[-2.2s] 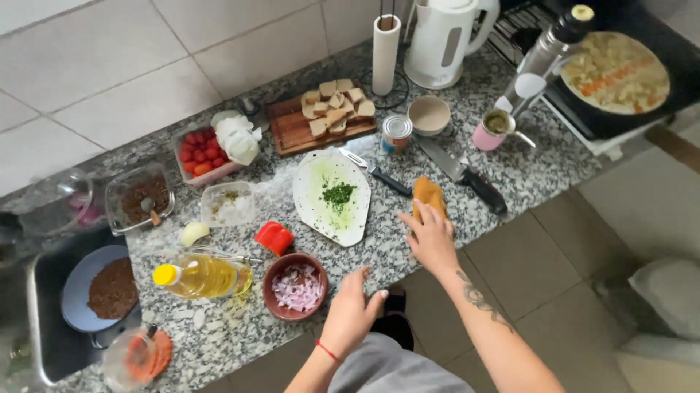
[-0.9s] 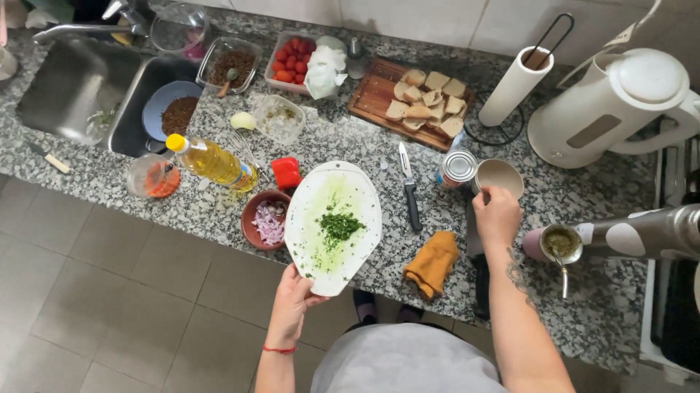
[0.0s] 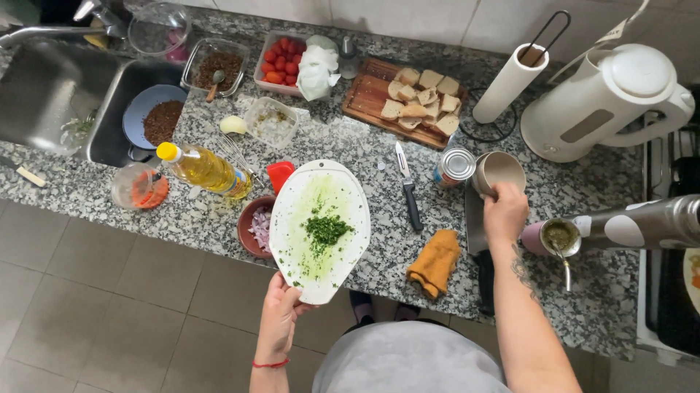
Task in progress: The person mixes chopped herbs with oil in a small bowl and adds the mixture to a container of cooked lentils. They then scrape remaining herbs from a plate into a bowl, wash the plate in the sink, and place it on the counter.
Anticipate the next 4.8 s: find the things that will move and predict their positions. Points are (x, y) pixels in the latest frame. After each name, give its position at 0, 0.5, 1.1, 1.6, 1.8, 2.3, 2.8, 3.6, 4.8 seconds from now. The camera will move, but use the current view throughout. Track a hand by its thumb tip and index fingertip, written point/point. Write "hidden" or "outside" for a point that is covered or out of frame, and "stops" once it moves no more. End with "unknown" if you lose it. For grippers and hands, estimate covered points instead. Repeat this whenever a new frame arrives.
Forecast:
white oval cutting board (plate): (320, 230) (303, 242) (314, 256) (331, 248) (331, 243) (340, 243) (349, 241) (332, 260) (327, 277)
small beige bowl: (501, 174) (392, 209) (361, 223) stops
small black-handled knife: (408, 186) (408, 186) (418, 184) (365, 287) (353, 292) (353, 284) (360, 273) (363, 255) (400, 239)
left hand: (302, 286)/(298, 263) (277, 304)/(273, 271) (276, 297)/(281, 272) (281, 275)/(294, 252) (284, 277)/(291, 254) (300, 281)/(299, 263) (308, 280)/(305, 260) (293, 290)/(298, 265) (283, 300)/(292, 278)
right hand: (492, 196)/(492, 190) (405, 236)/(390, 232) (423, 207)/(429, 192) (401, 291)/(383, 281) (391, 301)/(374, 289) (391, 305)/(377, 284) (394, 297)/(383, 276) (387, 278)/(378, 261) (420, 252)/(407, 240)

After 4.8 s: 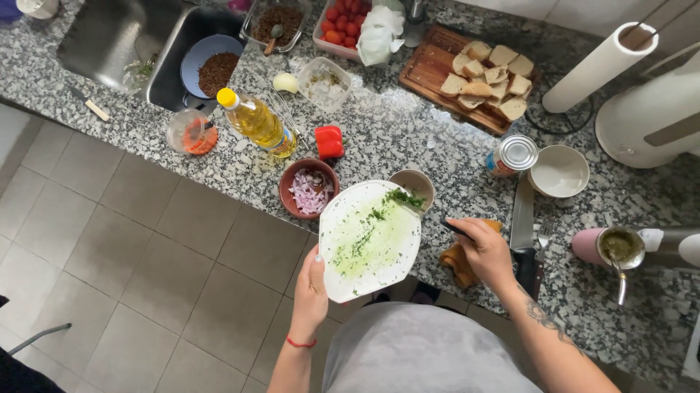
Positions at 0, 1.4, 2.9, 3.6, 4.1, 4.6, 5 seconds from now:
white oval cutting board (plate): (370, 240) (372, 246) (354, 234) (359, 241) (356, 232) stops
small black-handled knife: (440, 219) (426, 226) (410, 264) (438, 218) (440, 211) (482, 223) (458, 219)
left hand: (319, 257)/(328, 238) (319, 257)/(330, 242) (303, 250)/(312, 235) (306, 252)/(318, 239) (305, 240)/(315, 233) stops
right hand: (460, 235)/(448, 220) (452, 244)/(442, 227) (438, 275)/(426, 260) (450, 236)/(441, 221) (469, 229)/(460, 217) (505, 241)/(495, 228) (485, 242)/(475, 225)

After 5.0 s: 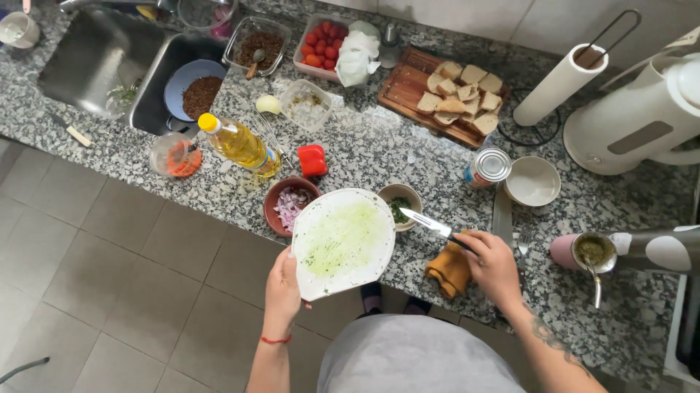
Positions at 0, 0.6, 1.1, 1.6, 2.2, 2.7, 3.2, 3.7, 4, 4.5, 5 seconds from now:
white oval cutting board (plate): (343, 243) (317, 254) (381, 233) (406, 213) stops
small beige bowl: (399, 206) (406, 199) (443, 189) (387, 166) (369, 139) (369, 139) (368, 135) (353, 97) stops
small black-handled knife: (442, 229) (429, 175) (487, 158) (420, 141) (434, 169) (439, 161) (439, 161) (439, 161) (445, 164) (450, 173) (434, 170)
small clear plastic container: (306, 105) (306, 105) (306, 105) (306, 105) (306, 105) (306, 105) (309, 102) (312, 91) stops
left hand: (293, 254)/(302, 245) (261, 275)/(272, 262) (340, 256)/(340, 242) (354, 255)/(350, 236) (340, 250)/(349, 251) (345, 238)/(351, 251) (328, 105)/(324, 105) (315, 104)/(319, 90) (362, 193)/(357, 193) (370, 213)/(367, 210) (370, 226)/(372, 224)
right hand: (469, 250)/(458, 234) (429, 191)/(435, 190) (471, 192)/(477, 192) (410, 167)/(415, 166) (436, 192)/(445, 181) (404, 163)/(400, 145) (373, 152)/(371, 145) (354, 123)/(351, 111) (434, 193)/(440, 194) (455, 209)/(467, 199) (461, 271)/(473, 262)

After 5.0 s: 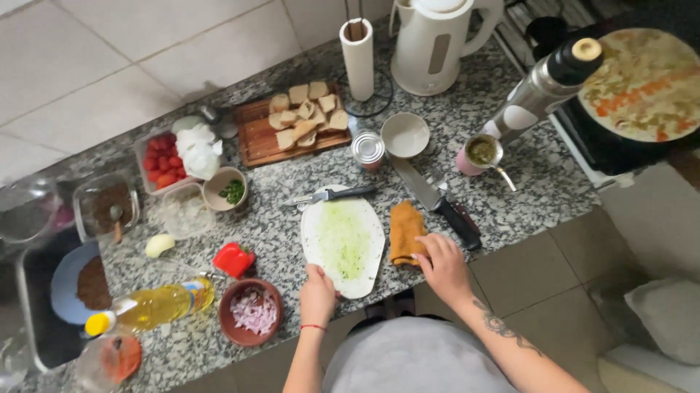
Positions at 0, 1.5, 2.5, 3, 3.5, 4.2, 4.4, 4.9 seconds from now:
white oval cutting board (plate): (342, 240) outside outside outside outside outside outside outside
left hand: (322, 280)/(322, 276) outside outside outside outside outside outside outside
right hand: (413, 254)/(416, 240) outside outside outside outside outside outside outside

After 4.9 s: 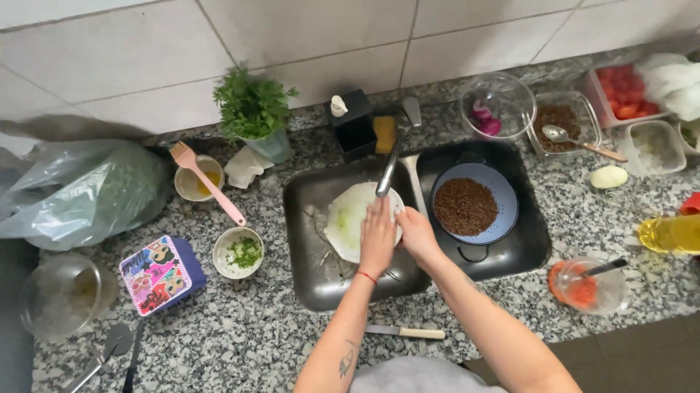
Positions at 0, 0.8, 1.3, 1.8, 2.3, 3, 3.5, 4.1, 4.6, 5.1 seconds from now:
white oval cutting board (plate): (364, 222) (373, 241) (360, 237) (379, 223) (374, 247) (369, 248) (379, 233) (394, 219) (380, 210) (397, 215)
left hand: (394, 225)/(389, 199) (365, 208)/(350, 212) (382, 205)/(372, 182) (356, 244)/(341, 235) (355, 227)/(352, 213) (396, 225)/(397, 204) (394, 234)/(393, 211) (349, 224)/(348, 217) (384, 200)/(368, 180) (357, 195)/(343, 181)
right hand: (401, 213)/(394, 218) (401, 237)/(395, 235) (397, 226)/(390, 228) (409, 238)/(406, 231) (401, 234)/(401, 220) (402, 234)/(402, 216) (412, 230)/(415, 212) (419, 238)/(434, 211) (415, 222)/(419, 212) (428, 238)/(434, 225)

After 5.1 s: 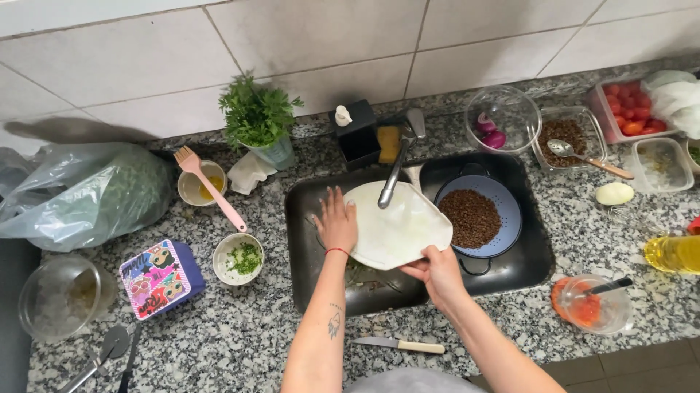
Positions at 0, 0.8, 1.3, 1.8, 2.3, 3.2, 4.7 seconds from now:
white oval cutting board (plate): (392, 225) (373, 246) (359, 243) (355, 237) (359, 236) (344, 235) (372, 290)
left hand: (352, 204)/(338, 189) (345, 248)/(352, 247) (340, 257)/(355, 251) (337, 252)/(348, 242) (346, 257)/(355, 247) (334, 245)/(336, 238) (316, 351)/(306, 325)
right hand: (423, 249)/(429, 235) (410, 217)/(416, 210) (346, 213)/(353, 196) (353, 216)/(358, 195) (352, 211)/(361, 190) (342, 252)/(333, 229) (416, 274)/(394, 269)

